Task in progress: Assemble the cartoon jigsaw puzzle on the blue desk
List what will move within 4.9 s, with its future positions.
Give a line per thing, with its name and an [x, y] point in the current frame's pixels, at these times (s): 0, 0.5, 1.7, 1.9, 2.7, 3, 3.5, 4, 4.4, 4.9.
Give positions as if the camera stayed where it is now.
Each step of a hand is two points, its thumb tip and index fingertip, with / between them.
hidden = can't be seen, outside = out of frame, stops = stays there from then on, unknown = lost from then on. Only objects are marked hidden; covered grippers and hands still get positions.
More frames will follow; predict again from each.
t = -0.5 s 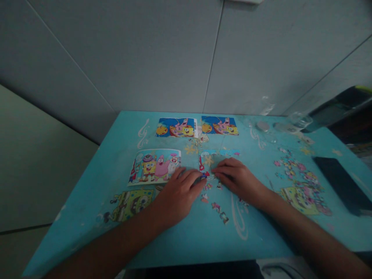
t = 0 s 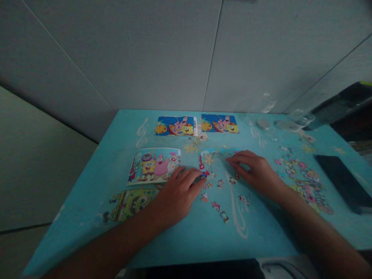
dark and white patterned puzzle piece: [220, 184] [220, 184] [220, 184] [219, 184] [220, 180] [217, 173] [216, 173] [216, 173] [217, 173] hidden
left hand: [196, 189]/[207, 180] [197, 188]/[207, 180] [196, 188]/[208, 179] [196, 189]/[207, 180] [197, 189]/[207, 180] [198, 190]/[207, 179] [198, 189]/[207, 180] [198, 189]/[207, 180] [207, 193]/[214, 178] [208, 192]/[215, 178]
right hand: [233, 164]/[225, 162] [239, 173]/[236, 173] [226, 186]/[222, 185] [224, 187]/[222, 185] [223, 185]/[220, 180] [221, 177]/[216, 171] [219, 176]/[214, 171] [220, 178]/[214, 170] [219, 177]/[215, 171] [226, 180]/[223, 180]

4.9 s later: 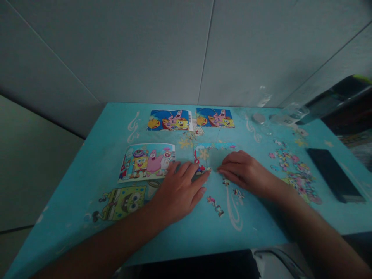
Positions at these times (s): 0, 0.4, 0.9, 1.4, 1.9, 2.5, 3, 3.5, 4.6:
green and brown edge puzzle piece: [219, 210] [219, 210] [219, 210] [219, 210] [219, 210] [220, 211] [220, 210] [212, 170] [210, 170]
right hand: [221, 175]/[219, 175] [230, 186]/[225, 180] [229, 185]/[228, 185] [250, 159]/[245, 158] [232, 180]/[227, 180] [226, 220]/[217, 211] [224, 215]/[221, 219] [216, 170]/[213, 169] [214, 173]/[208, 171]

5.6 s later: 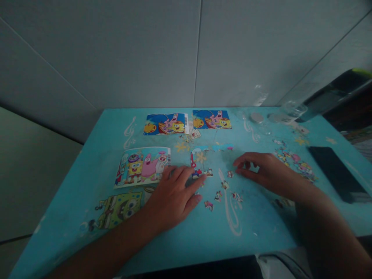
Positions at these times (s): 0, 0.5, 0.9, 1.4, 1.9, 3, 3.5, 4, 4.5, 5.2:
yellow and white puzzle piece: [225, 185] [225, 185] [224, 184] [214, 172] [213, 172] [211, 172] [214, 172] stops
pink and white puzzle piece: [230, 174] [230, 174] [230, 174] [230, 174] [230, 174] [230, 174] [230, 174] [229, 172] [227, 195] [228, 195]
left hand: [199, 194]/[207, 177] [199, 194]/[208, 177] [199, 195]/[208, 176] [200, 195]/[206, 177] [200, 196]/[207, 177] [200, 196]/[207, 177] [199, 195]/[206, 177] [198, 194]/[206, 176] [198, 193]/[208, 176] [178, 185]/[192, 170]
right hand: [238, 170]/[235, 167] [231, 182]/[226, 180] [226, 188]/[223, 184] [218, 173]/[215, 172] [217, 173]/[213, 172] [217, 176]/[212, 175] [240, 160]/[237, 161] [233, 174]/[229, 173] [230, 197]/[228, 197] [244, 166]/[240, 167]

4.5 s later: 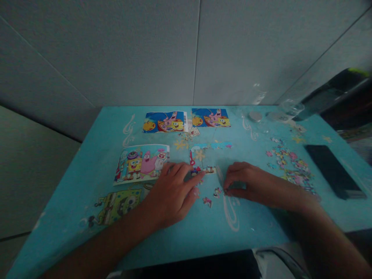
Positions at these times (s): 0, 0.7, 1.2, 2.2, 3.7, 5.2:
small multicolored puzzle piece: [247, 172] [247, 172] [247, 172] [229, 168] stops
left hand: [197, 189]/[207, 173] [177, 181]/[191, 167] [182, 182]/[193, 176] [184, 184]/[194, 178] [199, 219]/[202, 216] [195, 224]/[197, 226]
right hand: [228, 194]/[226, 194] [242, 164]/[239, 164] [250, 176]/[248, 172] [245, 163]/[241, 162] [231, 171]/[228, 168] [207, 188]/[200, 186]

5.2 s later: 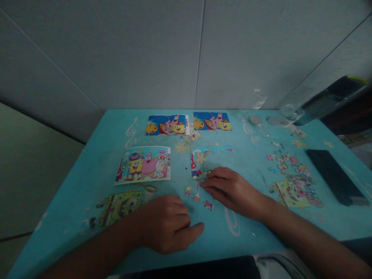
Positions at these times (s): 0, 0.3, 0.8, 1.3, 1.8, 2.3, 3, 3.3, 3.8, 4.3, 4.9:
bright pink puzzle piece: [208, 205] [208, 205] [208, 205] [208, 205] [208, 205] [211, 206] [231, 172] [229, 172] [227, 172] [235, 172] [238, 173]
left hand: [195, 228]/[197, 230] [194, 230]/[197, 230] [193, 232]/[195, 231] [168, 198]/[175, 192] [154, 179]/[164, 177] [178, 198]/[188, 194] [225, 185]/[228, 175] [227, 187]/[230, 176] [226, 187]/[228, 176] [208, 185]/[216, 174] [185, 187]/[186, 181]
right hand: [208, 192]/[201, 189] [215, 182]/[207, 179] [232, 166]/[224, 163] [231, 170]/[223, 167] [214, 208]/[206, 201] [215, 211]/[213, 210] [236, 171]/[235, 172] [234, 170]/[233, 171] [233, 170]/[228, 170] [240, 171]/[239, 172] [242, 172]/[240, 171]

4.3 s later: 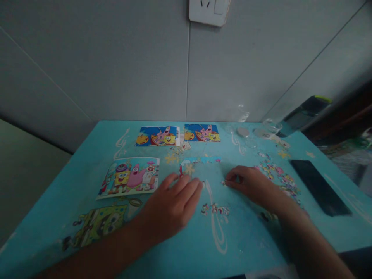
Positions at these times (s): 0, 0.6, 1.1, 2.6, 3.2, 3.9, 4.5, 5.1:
pale yellow puzzle piece: hidden hidden hidden [210, 192] [220, 179] [212, 185] [211, 191] [210, 195]
left hand: [194, 197]/[203, 185] [172, 200]/[173, 193] [176, 210]/[173, 209] [183, 220]/[196, 208] [180, 216]/[191, 210] [177, 205]/[185, 199] [179, 205]/[183, 202] [180, 207]/[184, 203]
right hand: [229, 182]/[228, 183] [230, 182]/[230, 182] [230, 181]/[229, 181] [213, 194]/[209, 193] [224, 178]/[220, 178] [217, 185]/[214, 185] [216, 190]/[212, 193] [219, 197]/[218, 200]

